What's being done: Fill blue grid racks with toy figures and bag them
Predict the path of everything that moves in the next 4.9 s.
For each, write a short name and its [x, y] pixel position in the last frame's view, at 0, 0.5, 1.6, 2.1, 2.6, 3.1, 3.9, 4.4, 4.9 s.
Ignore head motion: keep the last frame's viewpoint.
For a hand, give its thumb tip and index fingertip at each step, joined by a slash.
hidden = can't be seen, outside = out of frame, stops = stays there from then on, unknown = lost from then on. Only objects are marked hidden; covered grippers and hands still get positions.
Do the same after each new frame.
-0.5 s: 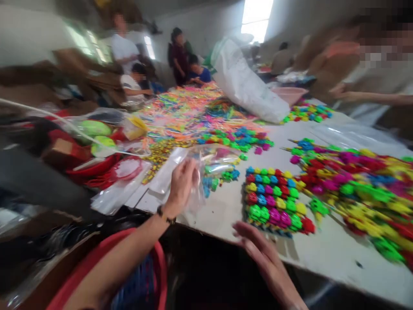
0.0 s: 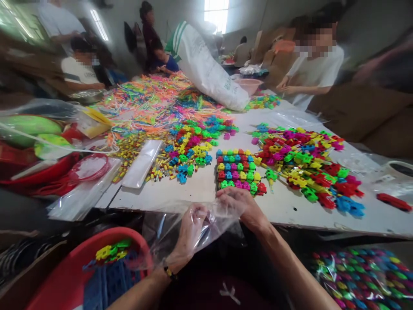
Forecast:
blue rack filled with toy figures: [237, 172] [237, 172] [237, 172] [237, 172] [237, 172] [237, 172] [237, 172] [237, 172] [239, 199]
clear plastic bag: [190, 226] [160, 203] [188, 188] [188, 173] [220, 123] [249, 118] [235, 138] [236, 144] [235, 162]

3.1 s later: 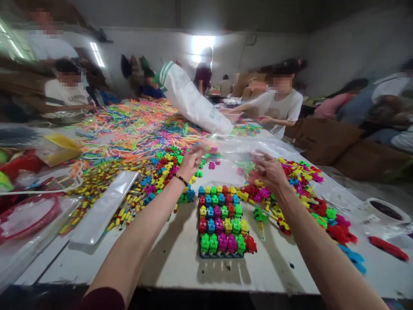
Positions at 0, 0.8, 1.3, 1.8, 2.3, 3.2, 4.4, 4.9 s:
blue rack filled with toy figures: [222, 222] [222, 222] [222, 222] [225, 254] [218, 303] outside outside outside
clear plastic bag: [231, 155] [217, 173] [219, 182] [219, 201] [215, 230] [222, 246] [222, 288] outside
left hand: [204, 146]/[204, 144] [198, 172]/[202, 178] [194, 200]/[201, 194] [195, 219]/[192, 212] [190, 251]/[197, 252] [195, 255]/[192, 258] outside outside
right hand: [255, 154]/[258, 149] [235, 177]/[238, 189] [241, 201]/[236, 206] [237, 225]/[235, 223] [233, 260]/[230, 261] [237, 286]/[236, 276] outside outside

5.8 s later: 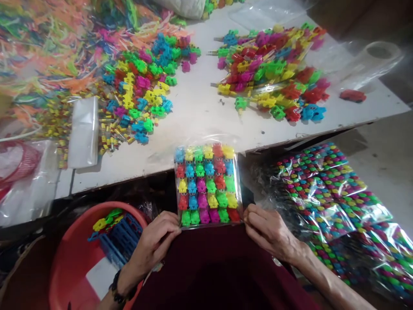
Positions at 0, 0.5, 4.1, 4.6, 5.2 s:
blue rack filled with toy figures: [206, 187] [219, 245] [382, 267] [397, 247] outside
clear plastic bag: [205, 179] [218, 228] [377, 267] [391, 248] outside
left hand: [177, 229]/[180, 237] [166, 170]/[164, 181] unknown
right hand: [246, 221]/[252, 233] [271, 163]/[284, 179] [383, 277]/[369, 270] unknown

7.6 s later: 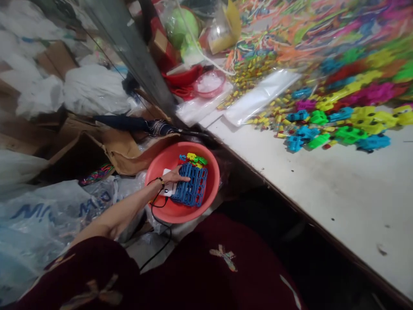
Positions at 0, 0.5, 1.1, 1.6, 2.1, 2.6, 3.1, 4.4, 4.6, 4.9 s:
blue grid rack: [190, 184] [239, 193] [363, 215] [402, 231] [407, 251] [397, 246] [407, 250] outside outside outside

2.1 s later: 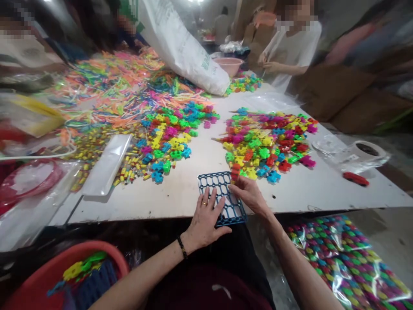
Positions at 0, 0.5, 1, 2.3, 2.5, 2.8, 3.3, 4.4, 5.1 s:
red toy figure: [236, 173] [207, 165] [201, 167] hidden hidden hidden hidden hidden hidden
green toy figure: hidden hidden [225, 157] [231, 169] [219, 166] [211, 165] hidden hidden hidden
green toy figure: hidden hidden hidden hidden hidden [225, 153] [225, 153] [216, 161] [211, 168]
left hand: [229, 230]/[224, 199] [222, 230]/[216, 202] [220, 228]/[215, 200] [205, 161]/[208, 167] [205, 164]/[209, 168] [206, 164]/[211, 160] [214, 163]/[218, 165] [215, 165]/[219, 154] [218, 163]/[223, 163]
right hand: [229, 185]/[236, 189] [200, 175]/[201, 175] [212, 176]/[209, 170] [234, 179]/[238, 183] [212, 175]/[214, 178] [207, 174]/[209, 176] [205, 174]/[205, 177] [212, 173]/[213, 172] [229, 159]/[226, 158]

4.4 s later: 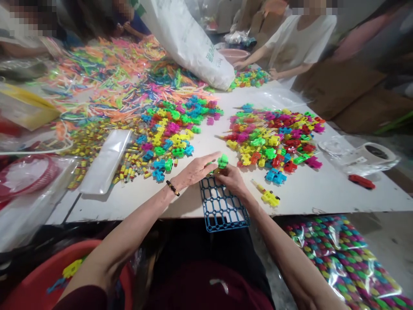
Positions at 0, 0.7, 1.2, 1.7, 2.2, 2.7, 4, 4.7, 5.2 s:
green toy figure: [223, 162] [217, 170] [217, 170] [216, 164] [219, 169] [217, 169] [217, 169] [217, 167] [218, 166]
yellow toy figure: hidden hidden [240, 162] [244, 170] [244, 170] [244, 170] [244, 170] [244, 171] [243, 162]
left hand: [221, 165]/[225, 154] [224, 164]/[229, 163] [225, 161]/[229, 161] [225, 166]/[226, 157] [223, 167]/[227, 163] [221, 167]/[225, 164] [212, 179]/[210, 173] [211, 183]/[201, 156] [222, 169]/[228, 162]
right hand: [216, 173]/[217, 172] [234, 159]/[231, 158] [241, 162]/[237, 160] [213, 175]/[214, 177] [212, 176]/[214, 177] [219, 175]/[217, 176] [213, 176]/[216, 177] [243, 179]/[253, 183] [228, 173]/[230, 175]

